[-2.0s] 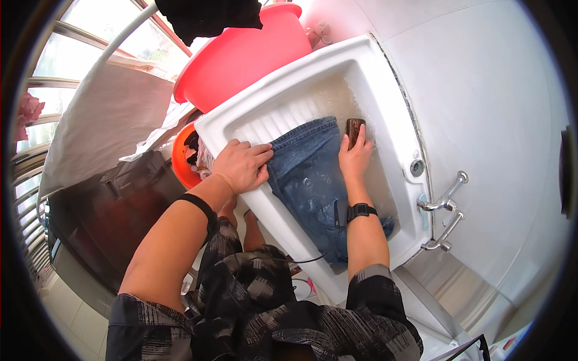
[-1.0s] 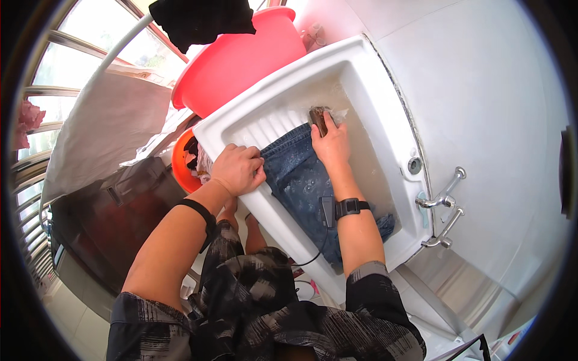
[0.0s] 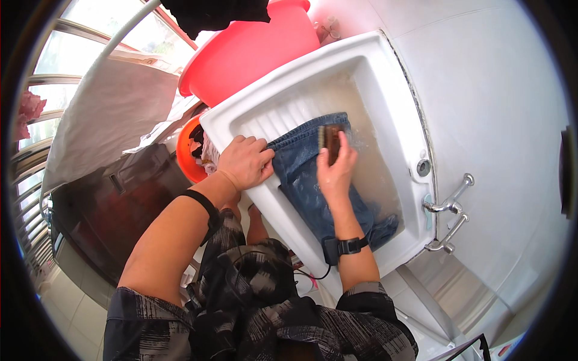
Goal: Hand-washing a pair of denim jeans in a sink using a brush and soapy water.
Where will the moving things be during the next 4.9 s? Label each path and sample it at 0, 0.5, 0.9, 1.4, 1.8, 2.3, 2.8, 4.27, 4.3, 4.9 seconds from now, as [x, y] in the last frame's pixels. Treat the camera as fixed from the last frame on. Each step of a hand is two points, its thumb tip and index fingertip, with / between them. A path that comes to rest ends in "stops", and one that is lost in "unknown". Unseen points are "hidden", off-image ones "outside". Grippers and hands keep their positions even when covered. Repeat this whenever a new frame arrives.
blue denim jeans: [312, 185] [335, 179] [315, 190] [324, 183] [318, 186] [320, 172] [342, 188] [323, 182] [322, 184] [328, 186]
brown wooden scrub brush: [330, 143] [291, 147] [314, 122] [363, 121] [334, 132] [367, 128] [331, 151] [367, 160] [367, 160] [365, 172]
right hand: [324, 152]/[343, 134] [294, 153]/[300, 130] [307, 138]/[316, 116] [352, 130]/[365, 115] [326, 143]/[338, 124] [352, 132]/[368, 120] [318, 158]/[339, 142] [328, 165]/[339, 150] [329, 168]/[340, 153] [358, 175]/[366, 159]

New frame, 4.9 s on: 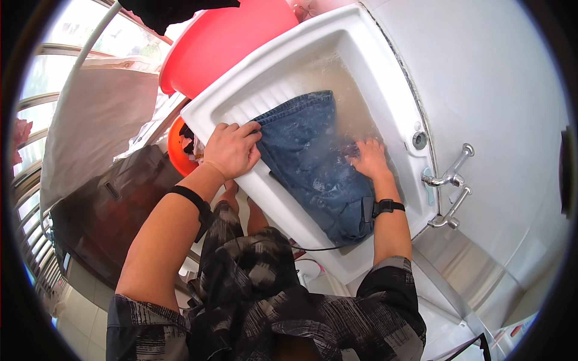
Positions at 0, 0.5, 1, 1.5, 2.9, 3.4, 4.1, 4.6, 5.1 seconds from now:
blue denim jeans: [318, 167] [315, 167] [316, 164] [329, 166] [311, 168] [313, 164] [303, 170] [303, 180] [312, 165]
brown wooden scrub brush: [356, 150] [339, 146] [349, 139] [277, 136] [314, 97] [354, 115] [297, 98] [274, 121] [350, 98]
left hand: [251, 148]/[256, 138] [250, 150]/[256, 136] [250, 147]/[256, 125] [251, 149]/[257, 134] [253, 150]/[262, 142] [253, 150]/[262, 142] [249, 150]/[257, 142] [254, 152]/[261, 142] [254, 150]/[262, 141]
right hand: [349, 154]/[356, 136] [329, 154]/[346, 131] [342, 144]/[360, 134] [278, 144]/[298, 114] [304, 111]/[315, 88] [346, 120]/[364, 109] [291, 112]/[301, 91] [278, 129]/[283, 106] [345, 104]/[353, 89]

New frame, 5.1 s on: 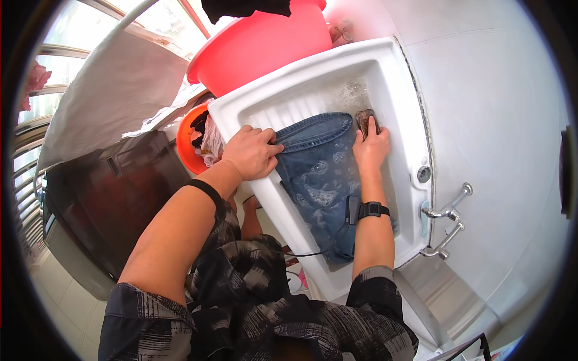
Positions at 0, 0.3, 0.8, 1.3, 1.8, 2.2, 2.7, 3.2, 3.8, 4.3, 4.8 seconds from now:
blue denim jeans: [322, 180] [324, 187] [328, 202] [357, 231] [342, 216] [351, 226] [382, 255] [349, 245] [378, 261] [366, 225] [321, 176]
brown wooden scrub brush: [367, 124] [377, 145] stops
left hand: [270, 157]/[278, 150] [269, 157]/[277, 150] [295, 160]/[299, 142] [334, 173]/[337, 174] [320, 148]/[328, 144] [311, 176]/[326, 159] [328, 243]/[334, 218] [374, 197]/[351, 201] [356, 220]/[372, 155] [338, 200]/[334, 179] [272, 145]/[274, 123]
right hand: [360, 129]/[371, 115] [323, 129]/[323, 122] [344, 166]/[343, 160] [352, 184]/[348, 181] [382, 221]/[383, 214] [392, 220]/[387, 217] [464, 211]/[463, 198] [361, 214]/[372, 195] [413, 229]/[408, 216] [415, 201]/[416, 201] [344, 132]/[358, 117]

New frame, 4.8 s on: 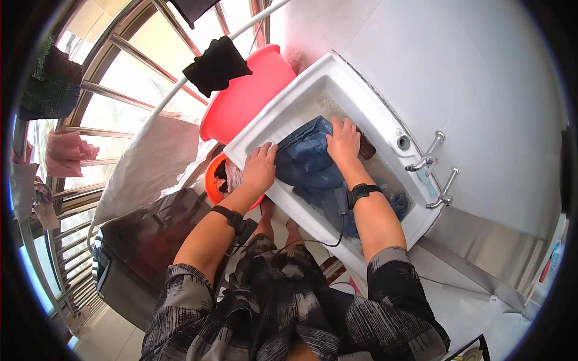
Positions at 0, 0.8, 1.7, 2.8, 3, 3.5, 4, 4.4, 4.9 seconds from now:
blue denim jeans: [321, 176] [324, 171] [325, 164] [318, 168] [334, 169] [321, 170] [316, 176] [316, 175] [318, 171]
brown wooden scrub brush: [365, 147] [360, 146] [278, 142] [341, 130] [296, 145] [344, 139] [299, 126] [300, 124] [318, 114]
left hand: [277, 166]/[273, 149] [278, 181]/[284, 168] [277, 187]/[283, 173] [280, 183]/[287, 167] stops
right hand: [326, 137]/[332, 122] [351, 159]/[363, 143] [287, 156]/[283, 138] [337, 142]/[346, 125] [303, 154]/[305, 134] [341, 147]/[353, 133] [303, 141]/[302, 124] [300, 143]/[297, 126] [320, 125]/[323, 109]

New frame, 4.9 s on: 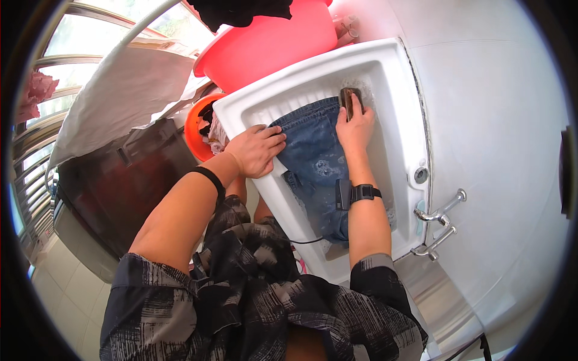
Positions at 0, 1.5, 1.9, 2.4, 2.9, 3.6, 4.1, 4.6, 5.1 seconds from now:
blue denim jeans: [321, 164] [328, 164] [323, 163] [341, 176] [329, 163] [324, 166] [324, 164] [334, 170] [330, 175]
brown wooden scrub brush: [351, 103] [371, 132] [347, 126] [328, 149] [366, 142] [335, 127] [367, 151] [374, 195] [376, 210]
left hand: [267, 160]/[282, 143] [268, 157]/[284, 144] [265, 159]/[279, 149] [266, 158]/[280, 148] [267, 155]/[283, 144] [266, 156]/[279, 142] [267, 156]/[275, 146] [266, 154]/[268, 148] [259, 142]/[265, 134]
right hand: [343, 110]/[354, 94] [357, 137]/[374, 125] [332, 134]/[345, 116] [312, 156]/[334, 140] [353, 145]/[373, 138] [318, 135]/[336, 119] [357, 151]/[373, 142] [363, 200]/[379, 190] [330, 239]/[338, 234]

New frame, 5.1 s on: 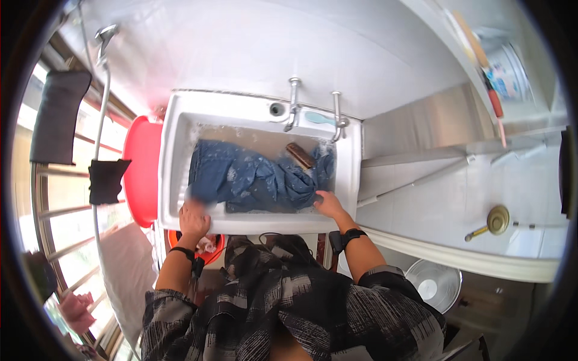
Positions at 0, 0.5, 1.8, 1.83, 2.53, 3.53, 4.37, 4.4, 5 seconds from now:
blue denim jeans: [257, 178] [263, 172] [260, 176] [260, 176] [261, 179] [272, 180] [270, 182] [270, 181] [278, 180]
left hand: [205, 213]/[203, 207] [198, 198]/[196, 192] [206, 215]/[200, 206] [202, 215]/[196, 206] [213, 162]/[195, 157] [216, 159]/[218, 160] [154, 160]/[161, 159] [151, 160]/[159, 159] [149, 129]/[158, 129]
right hand: [317, 202]/[318, 193] [303, 201]/[304, 181] [295, 195]/[292, 187] [291, 194]/[289, 186] [273, 199]/[281, 181] [267, 203]/[270, 196] [265, 201]/[273, 182] [262, 202]/[271, 183] [313, 174]/[314, 172]

